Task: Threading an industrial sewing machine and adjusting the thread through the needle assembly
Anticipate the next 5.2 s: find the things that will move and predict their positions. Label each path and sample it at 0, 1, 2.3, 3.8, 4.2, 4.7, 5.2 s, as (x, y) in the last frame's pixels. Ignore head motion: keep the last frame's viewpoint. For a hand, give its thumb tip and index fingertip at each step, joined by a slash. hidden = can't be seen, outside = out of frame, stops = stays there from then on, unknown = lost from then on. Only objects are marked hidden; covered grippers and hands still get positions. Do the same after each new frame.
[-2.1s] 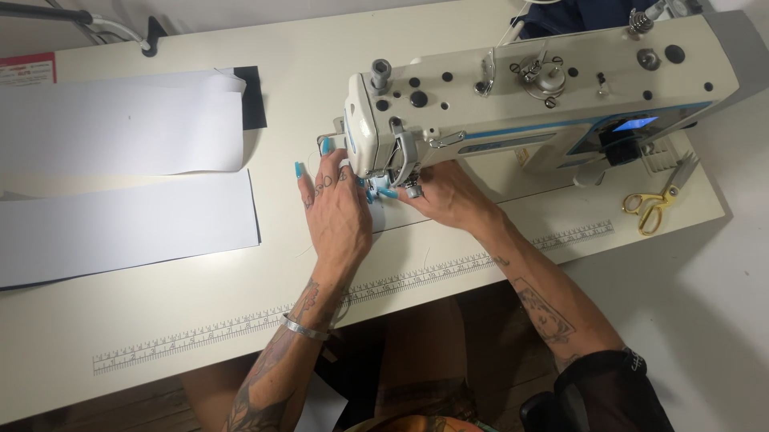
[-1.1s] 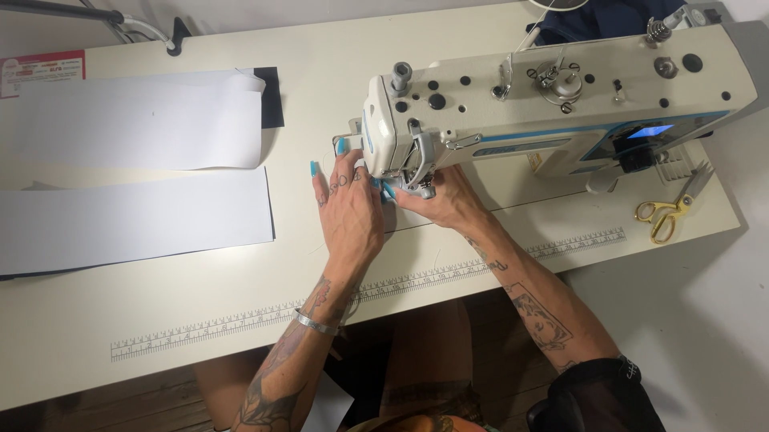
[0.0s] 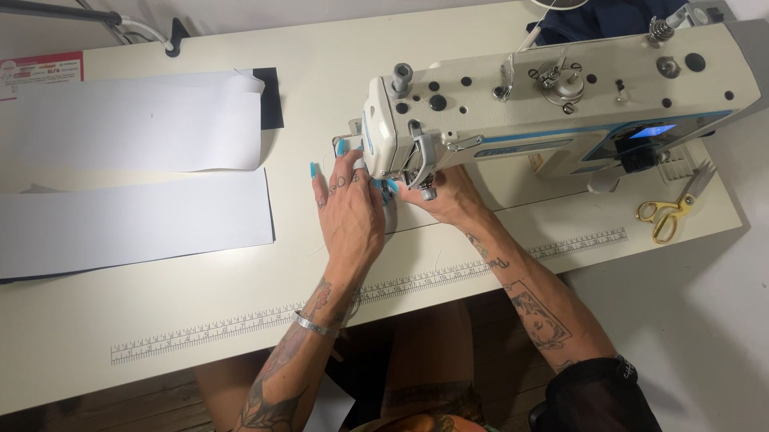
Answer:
left hand: (371, 189)/(372, 181) (367, 183)/(367, 179) (371, 189)/(370, 171) (373, 188)/(372, 183) (354, 179)/(355, 179) (324, 195)/(316, 176) (365, 274)/(357, 231)
right hand: (403, 190)/(408, 156) (428, 180)/(431, 198) (381, 174)/(389, 187) (410, 191)/(415, 191) (433, 196)/(435, 199) (554, 250)/(546, 264) (520, 296)/(523, 307)

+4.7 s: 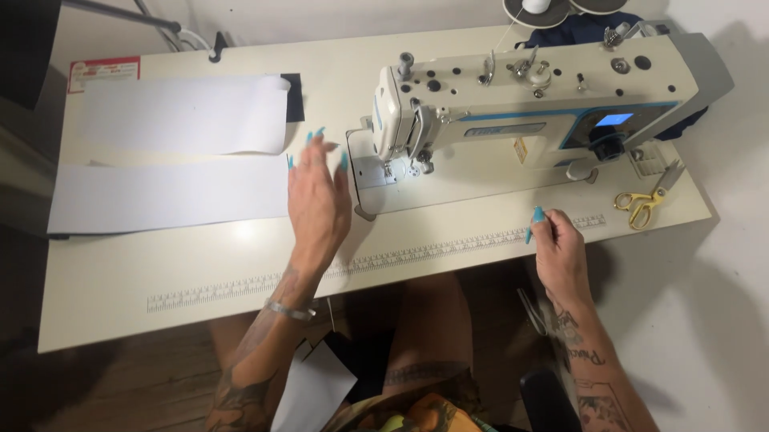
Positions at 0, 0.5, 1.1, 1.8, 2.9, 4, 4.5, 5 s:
white sewing thread: hidden hidden (382, 217) (367, 143) (389, 174) (371, 178) (374, 171) (362, 168)
left hand: (341, 165)/(334, 150) (373, 237)/(367, 199) (361, 235)/(372, 232) (316, 123)/(320, 124) (377, 198)/(364, 164) (348, 195)/(339, 197) (351, 189)/(344, 187) (352, 176)/(340, 184)
right hand: (538, 221)/(532, 235) (508, 258)/(511, 270) (412, 215)/(402, 206) (421, 175)/(429, 183) (424, 222)/(426, 195) (442, 251)/(437, 212) (437, 237)/(431, 220) (373, 183)/(376, 170)

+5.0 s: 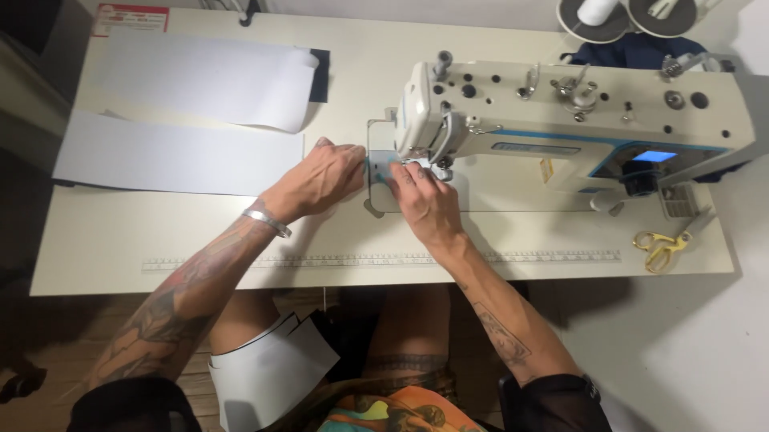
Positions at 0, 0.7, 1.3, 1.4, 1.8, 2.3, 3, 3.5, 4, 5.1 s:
white sewing thread: (379, 164) (388, 174) (370, 171) (374, 174) (387, 192) (401, 201) (382, 201) (380, 234) (390, 209) hidden
left hand: (366, 171)/(353, 177) (361, 179)/(354, 188) (356, 173)/(349, 189) (349, 169)/(342, 182) (374, 204)/(388, 176) (372, 198)/(372, 199) (369, 218)/(363, 205) (398, 199)/(397, 190) (343, 215)/(343, 212) (366, 271)/(389, 241)
right hand: (387, 182)/(392, 169) (420, 208)/(419, 199) (383, 182)/(383, 179) (389, 190)/(390, 190) (389, 218)/(386, 214) (426, 226)/(422, 216) (396, 203)/(398, 206) (374, 278)/(371, 279) (423, 242)/(417, 229) (377, 398)/(373, 380)

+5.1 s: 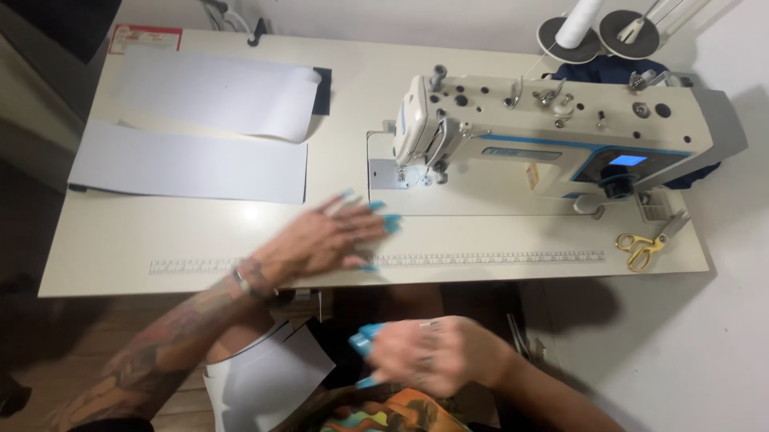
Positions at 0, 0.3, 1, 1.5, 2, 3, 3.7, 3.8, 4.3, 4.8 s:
left hand: (366, 265)/(387, 237) (370, 181)/(366, 136) (368, 209)/(376, 198) (371, 210)/(381, 176) (362, 193)/(356, 160) (360, 169)/(338, 135) (380, 186)/(381, 149) (383, 185)/(386, 150) (380, 181)/(386, 156) (371, 201)/(366, 178)
right hand: (380, 373)/(377, 356) (452, 302)/(458, 285) (453, 287)/(452, 270) (396, 211)/(393, 182) (404, 217)/(401, 189) (397, 213)/(405, 191) (412, 196)/(417, 187) (413, 196)/(418, 187) (430, 184)/(426, 181) (410, 180)/(439, 165)

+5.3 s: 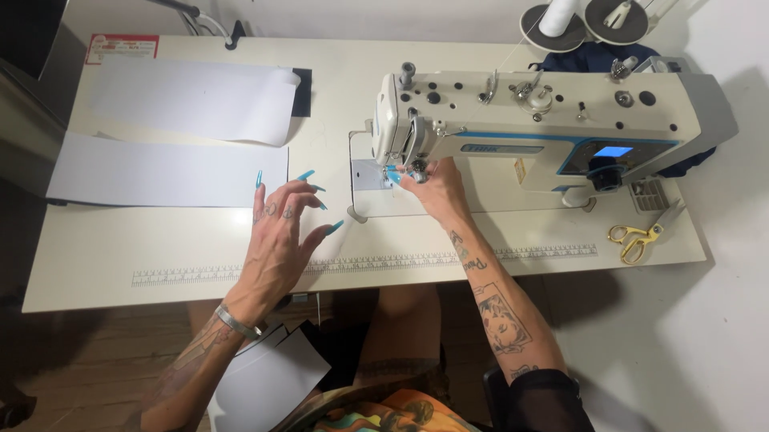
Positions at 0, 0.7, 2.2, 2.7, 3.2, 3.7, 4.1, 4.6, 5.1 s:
left hand: (330, 228)/(319, 208) (336, 231)/(328, 209) (316, 239)/(313, 237) stops
right hand: (391, 180)/(414, 179) (400, 181)/(408, 183) (408, 186)/(428, 189) (388, 174)/(412, 170) (398, 182)/(413, 178) (414, 177)/(428, 186) (413, 173)/(424, 187) (405, 172)/(426, 189) (380, 177)/(403, 163)

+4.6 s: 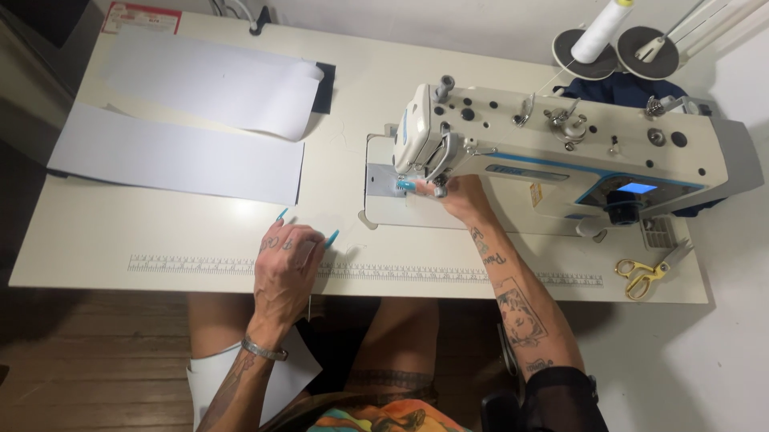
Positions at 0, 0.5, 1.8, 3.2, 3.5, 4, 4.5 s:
right hand: (421, 182)/(439, 201) (397, 186)/(421, 173) (389, 175)/(418, 176) (411, 197)/(431, 171) (396, 182)/(424, 155) (411, 184)/(432, 163) (411, 187)/(419, 179)

